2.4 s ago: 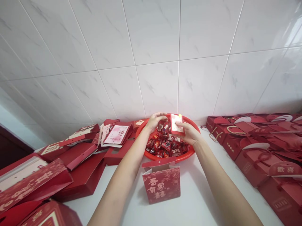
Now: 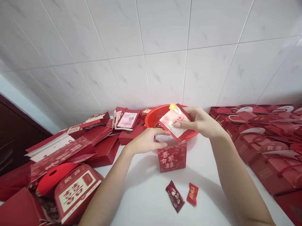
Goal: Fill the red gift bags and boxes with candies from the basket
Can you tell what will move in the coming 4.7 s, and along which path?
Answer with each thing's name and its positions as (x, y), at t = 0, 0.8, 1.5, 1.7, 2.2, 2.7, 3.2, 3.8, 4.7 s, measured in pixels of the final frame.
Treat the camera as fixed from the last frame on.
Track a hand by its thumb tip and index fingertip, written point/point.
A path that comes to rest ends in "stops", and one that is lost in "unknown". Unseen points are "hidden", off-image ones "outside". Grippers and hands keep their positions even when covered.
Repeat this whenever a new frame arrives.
bunch of candies with a pink-white packet: (175, 122) (167, 136) (168, 138) hidden hidden hidden hidden hidden hidden
dark red wrapped candy: (175, 196) (175, 196) (175, 196) (175, 196) (175, 196) (178, 206) hidden hidden hidden
bright red candy with gold lettering: (193, 194) (193, 194) (193, 194) (193, 194) (197, 200) (173, 199) (169, 137) hidden hidden
left hand: (166, 145)/(174, 135) (166, 148)/(165, 143) (165, 149)/(170, 140) (166, 150)/(172, 134) (168, 150)/(172, 134) (166, 150)/(172, 134) (165, 149)/(172, 140) (167, 150)/(173, 130) (165, 143)/(164, 144)
right hand: (175, 128)/(174, 123) (173, 127)/(172, 127) (175, 137)/(176, 137) (183, 142)/(182, 143) (199, 199)/(199, 205) (176, 208)/(179, 204) (166, 138)/(172, 138) (179, 145)/(177, 131) (176, 140)/(178, 138)

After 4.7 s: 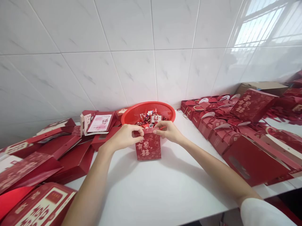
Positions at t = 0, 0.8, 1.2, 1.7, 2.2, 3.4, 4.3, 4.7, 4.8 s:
red floral gift bag: (148, 146) (233, 98) (232, 102) (230, 108) stops
red double-happiness gift box: (42, 208) (42, 208) (42, 208) (42, 208) outside (122, 161) (141, 155) (144, 161) (144, 159)
left hand: (143, 137)/(143, 139) (148, 133)/(148, 132) (151, 137)/(151, 135) (159, 153)/(163, 152) outside (115, 145)/(128, 139) (134, 161)/(142, 138) (137, 162)/(147, 138) (139, 153)/(146, 134)
right hand: (153, 132)/(155, 131) (241, 87)/(248, 88) unknown

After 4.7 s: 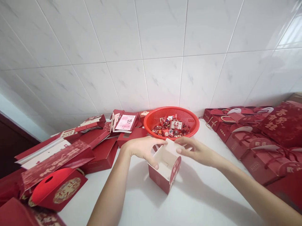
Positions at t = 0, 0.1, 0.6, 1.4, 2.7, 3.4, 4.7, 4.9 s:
handful of red wrapped candies: hidden hidden hidden (175, 112) (182, 118) (181, 115) (178, 108) (178, 111)
left hand: (159, 169)/(169, 144) (163, 159)/(169, 140) (167, 124)/(166, 122) (172, 116)/(171, 115) (162, 123)/(165, 122) (172, 118)/(173, 118) (167, 112)/(167, 107) (166, 118)/(166, 112)
right hand: (176, 148)/(174, 144) (179, 134)/(178, 134) (177, 115)/(180, 118) (176, 112)/(179, 112) (178, 114)/(180, 112) (178, 114)/(179, 112) (180, 105)/(176, 103) (178, 108)/(175, 107)

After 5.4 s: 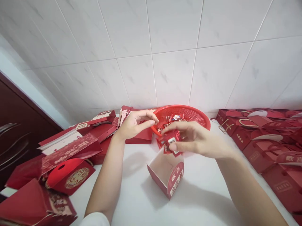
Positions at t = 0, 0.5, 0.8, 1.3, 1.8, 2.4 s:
handful of red wrapped candies: (170, 142) (162, 172) (162, 172) (162, 172) hidden hidden
left hand: (157, 122)/(158, 123) (156, 155)/(152, 154) (155, 158)/(155, 156) (152, 162)/(157, 151) (158, 162)/(165, 146) (159, 162)/(163, 160)
right hand: (170, 146)/(161, 134) (168, 159)/(165, 160) (175, 167)/(174, 160) (169, 168)/(177, 157) (168, 181)/(167, 170) (166, 171)/(169, 161)

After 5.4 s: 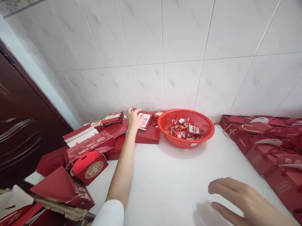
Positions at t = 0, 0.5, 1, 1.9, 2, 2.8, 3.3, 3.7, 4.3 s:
gift bag with cartoon bride and groom: (133, 114) (133, 112) (170, 155) (184, 150) stops
left hand: (141, 115)/(141, 111) (124, 109)/(127, 105) (172, 131)/(176, 135) (190, 140)/(196, 129) (192, 140)/(197, 130) (193, 124)/(196, 119) (193, 120)/(195, 108) (194, 122)/(198, 108) (190, 129)/(197, 123)
right hand: (215, 206)/(212, 199) (195, 174)/(193, 177) (197, 118)/(197, 120) (194, 122)/(194, 122) (194, 122)/(194, 121) (198, 113)/(196, 117) (193, 117)/(196, 117) (193, 117)/(195, 115) unknown

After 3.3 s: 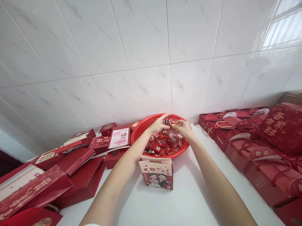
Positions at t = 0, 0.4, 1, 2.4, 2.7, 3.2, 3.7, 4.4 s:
handful of red and white wrapped candies: (172, 123) (173, 123) hidden (172, 126) (172, 125) (174, 123) (174, 124) (161, 126)
left hand: (170, 129)/(172, 114) (171, 130)/(174, 113) (170, 137)/(177, 130) (169, 129)/(173, 120) (169, 131)/(173, 120) (164, 138)/(168, 133) (163, 131)/(167, 130) (143, 137)/(144, 131)

